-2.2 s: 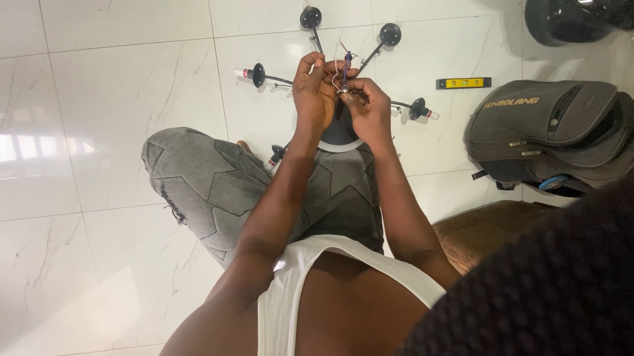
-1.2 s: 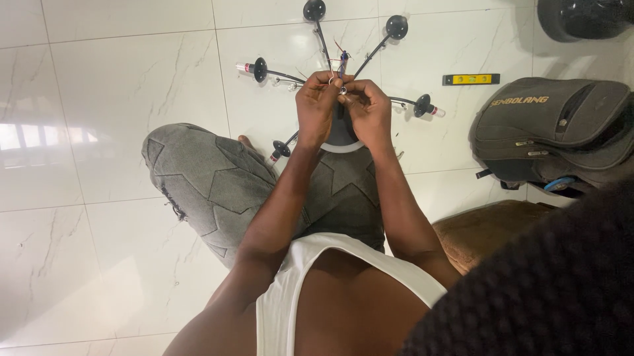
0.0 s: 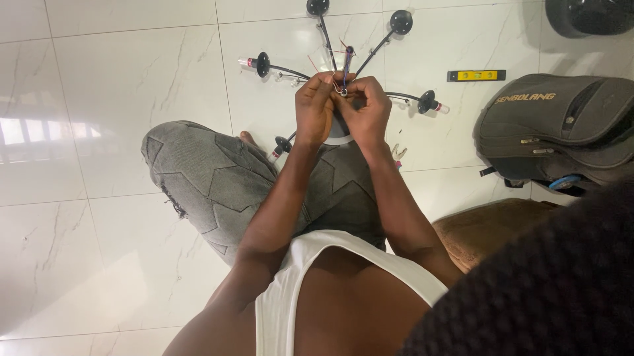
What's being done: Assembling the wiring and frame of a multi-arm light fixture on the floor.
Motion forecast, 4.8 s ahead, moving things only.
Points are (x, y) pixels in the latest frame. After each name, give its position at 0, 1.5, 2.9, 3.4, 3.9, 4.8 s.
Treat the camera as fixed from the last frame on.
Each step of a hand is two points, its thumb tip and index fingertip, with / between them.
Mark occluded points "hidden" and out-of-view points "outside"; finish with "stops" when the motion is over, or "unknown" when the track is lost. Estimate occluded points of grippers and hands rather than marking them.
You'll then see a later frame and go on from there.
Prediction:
round black lamp canopy with white rim and wiring: (339, 124) (338, 123) (333, 129) (330, 130) (330, 135) (332, 114)
left hand: (327, 77)/(341, 75) (328, 78)/(339, 84) (332, 79)/(336, 81) (330, 67)/(333, 74) (328, 58)/(333, 67) (289, 90)/(290, 81)
right hand: (335, 94)/(348, 89) (334, 98)/(349, 100) (338, 100)/(334, 88) (337, 99)/(330, 82) (334, 101)/(327, 85) (368, 60)/(363, 58)

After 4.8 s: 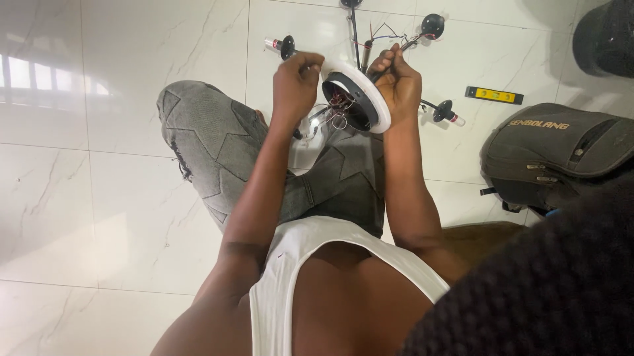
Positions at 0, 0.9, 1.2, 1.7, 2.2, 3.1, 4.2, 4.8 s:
round black lamp canopy with white rim and wiring: (355, 99) (372, 90) (374, 91) (372, 94) (366, 95) (358, 100) (361, 93) (375, 94)
left hand: (317, 66)/(320, 57) (345, 66)/(348, 61) (347, 68)/(349, 65) (345, 71)/(348, 69) (340, 72)/(344, 67) (339, 75)/(342, 70) (339, 67)/(340, 64) (360, 78)/(359, 73)
right hand: (400, 51)/(395, 47) (388, 56)/(375, 57) (387, 61)/(374, 63) (377, 55)/(363, 60) (380, 59)/(371, 53) (398, 52)/(388, 48) (361, 141)/(356, 138) (361, 112)/(365, 112)

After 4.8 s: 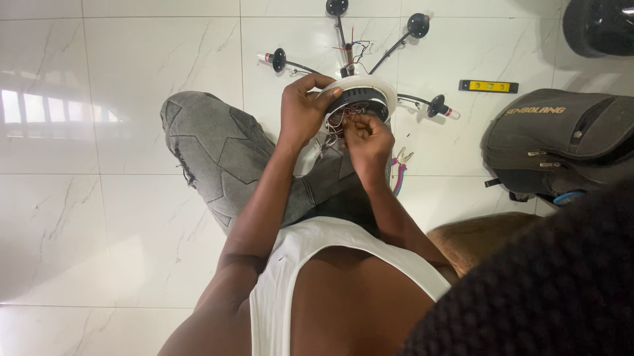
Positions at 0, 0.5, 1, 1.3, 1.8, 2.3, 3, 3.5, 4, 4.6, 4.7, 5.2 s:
round black lamp canopy with white rim and wiring: (357, 103) (356, 101) (357, 97) (356, 94) (349, 89) (348, 85) (346, 84) (342, 80) (344, 92) (348, 108) stops
left hand: (339, 89)/(338, 85) (335, 88)/(334, 84) (333, 88)/(332, 80) (329, 92)/(328, 84) (318, 92)/(318, 86) (314, 88)/(313, 81) (312, 87)/(310, 79) (307, 82)/(305, 75) (312, 93)/(311, 88) (316, 106)/(316, 100) (316, 106)/(316, 99) (320, 110)/(321, 103)
right hand: (345, 121)/(349, 121) (357, 115)/(356, 114) (362, 105)/(359, 108) (364, 98)/(362, 103) (350, 102)/(351, 107) (372, 116)/(369, 110) (329, 127)/(335, 112) (332, 134)/(328, 130) (345, 151)/(340, 152) (385, 130)/(380, 125) (372, 127)/(377, 120) (359, 124)/(361, 116)

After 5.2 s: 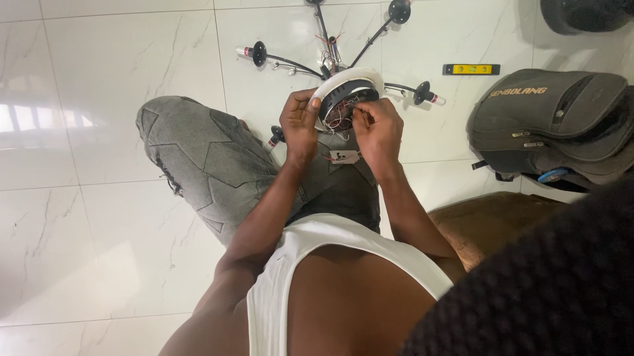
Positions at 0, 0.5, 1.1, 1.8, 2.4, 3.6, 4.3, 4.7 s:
round black lamp canopy with white rim and wiring: (347, 99) (345, 98) (346, 95) (347, 95) (346, 93) (347, 88) stops
left hand: (317, 100)/(317, 93) (316, 100)/(316, 93) (312, 99)/(312, 91) (315, 98)/(316, 92) (313, 95)/(311, 90) (317, 86)/(317, 82) (319, 83)/(317, 78) (316, 81)/(315, 75)
right hand: (357, 112)/(359, 104) (355, 111)/(358, 108) (353, 110)/(354, 103) (354, 108)/(356, 102) (361, 102)/(356, 98) (365, 93)/(358, 91) (359, 93)/(359, 89) (365, 89)/(364, 86)

